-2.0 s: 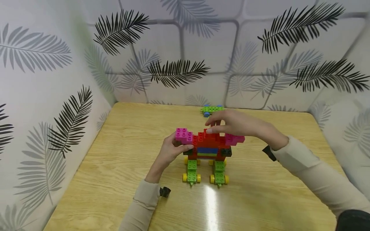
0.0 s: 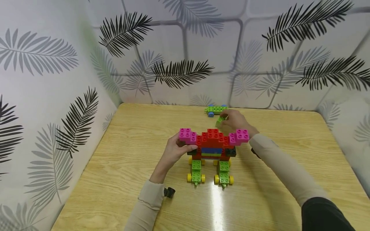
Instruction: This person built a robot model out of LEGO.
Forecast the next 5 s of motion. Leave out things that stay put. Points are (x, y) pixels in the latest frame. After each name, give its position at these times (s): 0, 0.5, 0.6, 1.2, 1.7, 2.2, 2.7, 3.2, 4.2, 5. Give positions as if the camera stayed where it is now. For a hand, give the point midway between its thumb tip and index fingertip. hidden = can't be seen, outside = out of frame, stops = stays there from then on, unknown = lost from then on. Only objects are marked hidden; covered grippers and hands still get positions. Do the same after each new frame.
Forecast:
small lime green square brick: (220, 120) (225, 111) (225, 111) (218, 123) (217, 127) (216, 129) stops
right hand: (218, 120) (224, 111) (224, 111) (217, 126) (215, 128) (214, 130) (214, 131) stops

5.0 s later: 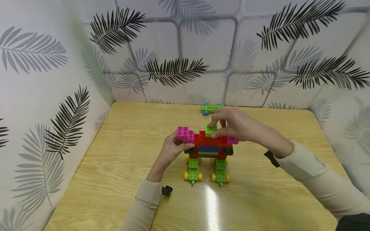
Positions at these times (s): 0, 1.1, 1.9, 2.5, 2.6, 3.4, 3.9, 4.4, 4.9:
green car base with blue wheels: (212, 109) (212, 109) (212, 109) (212, 109) (211, 109) (214, 112) (218, 116) (222, 107) (221, 102)
right hand: (210, 133) (216, 116) (216, 110) (213, 108) (212, 108) (214, 112) (216, 116) (220, 107) (219, 103)

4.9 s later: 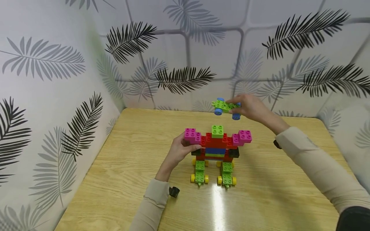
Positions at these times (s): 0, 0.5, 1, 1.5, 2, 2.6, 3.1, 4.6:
green car base with blue wheels: (227, 107) (223, 108) (222, 118) (223, 124) stops
right hand: (226, 109) (222, 111) (220, 120) (221, 124) stops

